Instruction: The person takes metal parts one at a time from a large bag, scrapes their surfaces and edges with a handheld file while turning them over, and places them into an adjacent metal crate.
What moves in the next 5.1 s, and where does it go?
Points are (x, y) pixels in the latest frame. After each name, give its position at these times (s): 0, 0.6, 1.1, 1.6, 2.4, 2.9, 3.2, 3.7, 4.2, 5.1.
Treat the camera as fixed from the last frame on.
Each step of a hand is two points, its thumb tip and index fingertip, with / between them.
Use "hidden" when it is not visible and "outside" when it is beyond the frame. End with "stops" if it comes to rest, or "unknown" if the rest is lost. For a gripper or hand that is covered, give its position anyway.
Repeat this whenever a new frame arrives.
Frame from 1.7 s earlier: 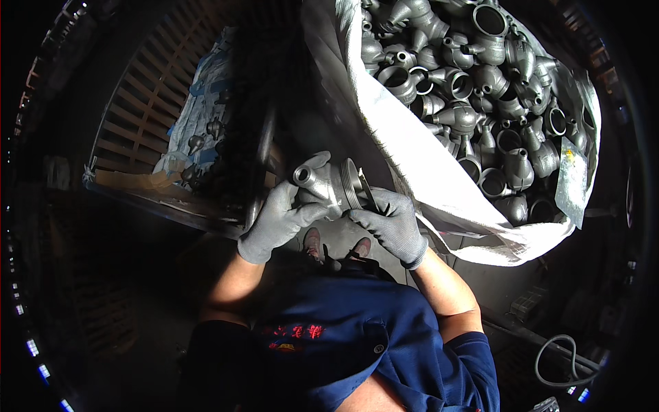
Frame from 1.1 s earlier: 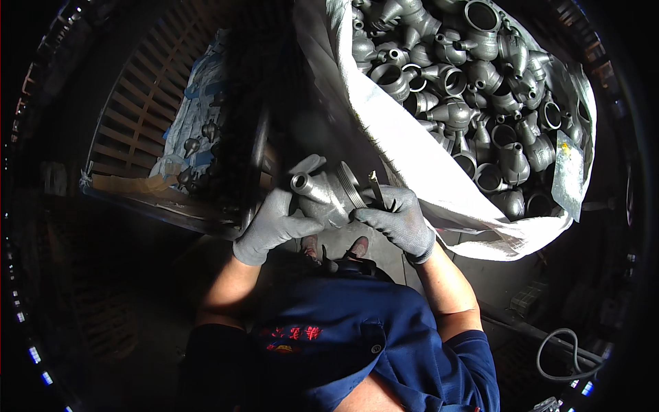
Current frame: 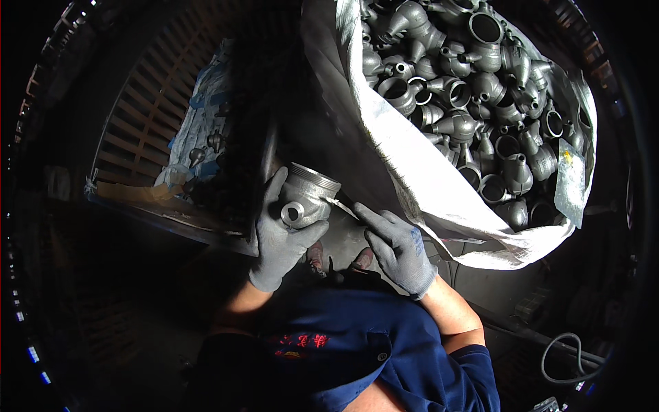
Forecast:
flat metal hand file: (344, 208) (340, 203) (346, 207) (345, 209) (347, 215) (343, 217) (372, 201) (384, 191) (374, 191) (380, 194)
cast metal pipe fitting: (307, 197) (310, 198) (311, 198) (312, 198) (316, 199) (319, 200) (319, 199) (333, 206) (322, 201) (318, 201)
left hand: (326, 225)/(288, 171) (327, 227)/(290, 172) (329, 227)/(292, 173) (320, 225)/(290, 173) (329, 230)/(299, 172) (328, 233)/(304, 171) (331, 232)/(305, 172) (344, 238)/(316, 178) (337, 232)/(309, 174) (331, 230)/(307, 174)
right hand: (373, 233)/(358, 205) (371, 230)/(357, 203) (372, 229)/(360, 202) (374, 231)/(358, 206) (376, 228)/(359, 213) (374, 227)/(359, 217) (380, 226)/(369, 200) (343, 209)/(343, 201) (337, 209)/(335, 190) (351, 208)/(343, 184)

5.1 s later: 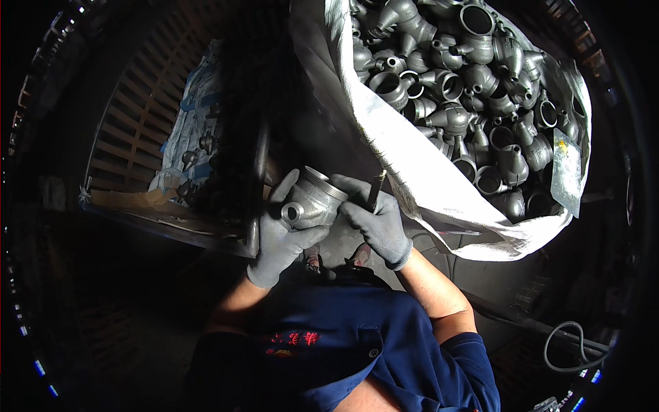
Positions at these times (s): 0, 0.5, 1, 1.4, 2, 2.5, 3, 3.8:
flat metal hand file: (376, 191) (381, 218) (377, 202) (374, 199) (369, 186) (339, 204) (492, 201) (480, 202)
cast metal pipe fitting: (313, 200) (307, 195) (307, 198) (314, 194) (304, 190) (219, 168) hidden hidden
left hand: (328, 229)/(301, 173) (314, 222)/(300, 173) (297, 220)/(291, 180) (286, 203)/(290, 168) (259, 170)/(276, 160) (193, 166)/(191, 158) (227, 119)/(227, 109) (506, 150)/(500, 144)
right hand: (347, 206)/(338, 182) (361, 218)/(344, 192) (353, 215)/(345, 199) (339, 228)/(338, 205) (355, 194)/(330, 195) (354, 233)/(337, 216) (470, 214)/(470, 185) (477, 219)/(463, 199)

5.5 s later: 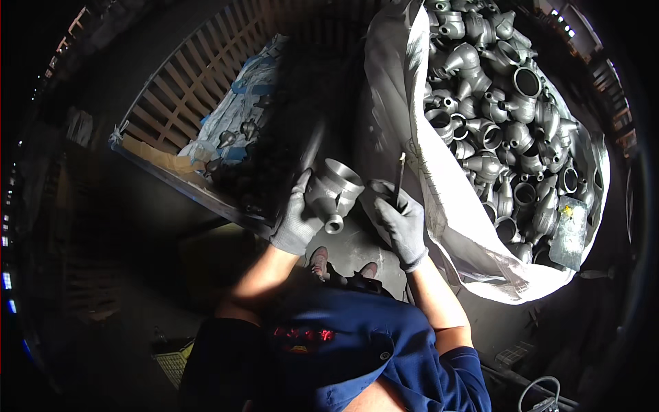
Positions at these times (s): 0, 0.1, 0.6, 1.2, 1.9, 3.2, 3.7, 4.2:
flat metal hand file: (398, 179) (382, 192) (393, 196) (394, 196) (395, 199) (371, 208) (457, 230) (482, 232)
cast metal pipe fitting: (333, 192) (327, 188) (334, 187) (344, 188) (348, 191) (267, 161) hidden hidden
left hand: (316, 179)/(334, 175) (297, 167)/(314, 165) (304, 170)/(304, 155) (311, 179)/(314, 156) (319, 191)/(326, 160) (245, 151)/(240, 146) (316, 94)/(314, 83) (429, 133)/(423, 117)
right hand: (365, 205)/(360, 194) (367, 216)/(360, 205) (370, 221)/(365, 203) (380, 215)/(368, 201) (385, 214)/(368, 203) (379, 235)/(368, 217) (453, 248)/(444, 226) (476, 249)/(467, 230)

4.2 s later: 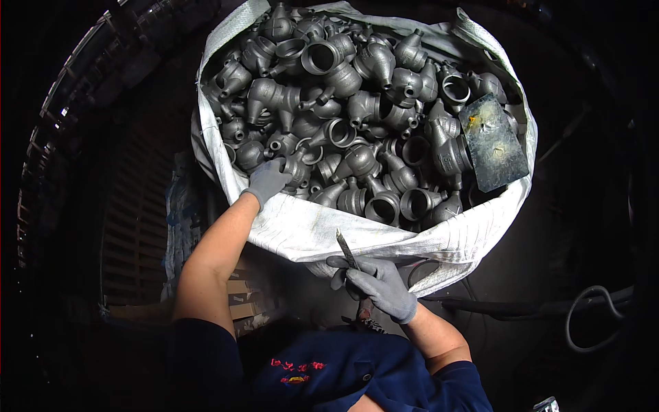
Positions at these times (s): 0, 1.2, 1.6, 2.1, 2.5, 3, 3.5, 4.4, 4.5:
flat metal hand file: (347, 251) (232, 250) (235, 266) (241, 259) (248, 258) (250, 260) (251, 264) (249, 273) (248, 272)
cast metal pipe fitting: (293, 168) (196, 268) (206, 296) (218, 285) (219, 287) (220, 289) (217, 289) (222, 298) (224, 296)
left hand: (289, 177)/(279, 166) (186, 288)/(186, 270) (174, 299)/(172, 282) (198, 293)/(221, 286) (194, 293)/(201, 288) (192, 298)/(193, 287) (192, 299)/(191, 286) (195, 299)/(192, 291) (200, 298)/(193, 285)
right hand: (348, 273)/(329, 260) (231, 282)/(228, 270) (241, 284)/(241, 293) (239, 282)/(240, 274) (249, 279)/(248, 275) (254, 274)/(251, 280) (256, 276)/(261, 291) (258, 280)/(262, 301) (257, 280)/(263, 304)

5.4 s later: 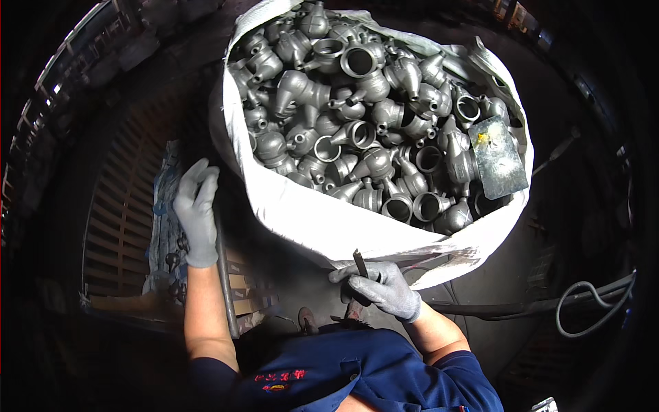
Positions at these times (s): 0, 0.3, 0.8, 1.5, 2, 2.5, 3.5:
flat metal hand file: (360, 265) (397, 244) (398, 258) (513, 235) (544, 235) (567, 234) (577, 250)
metal plate with yellow paint mark: (497, 157) (497, 157) (497, 157) (492, 156) (489, 159) (510, 190) (533, 194)
left hand: (214, 178)/(207, 165) (375, 132)/(376, 118) (428, 130)/(430, 108) (475, 196)/(481, 187) (478, 195)/(479, 191) (480, 99)/(469, 79) (503, 145)/(507, 135)
right hand: (349, 280)/(331, 276) (386, 261)/(367, 253) (392, 269)/(371, 265) (501, 228)/(505, 209) (512, 175)/(507, 169) (549, 228)/(544, 218) (563, 238)/(562, 226)

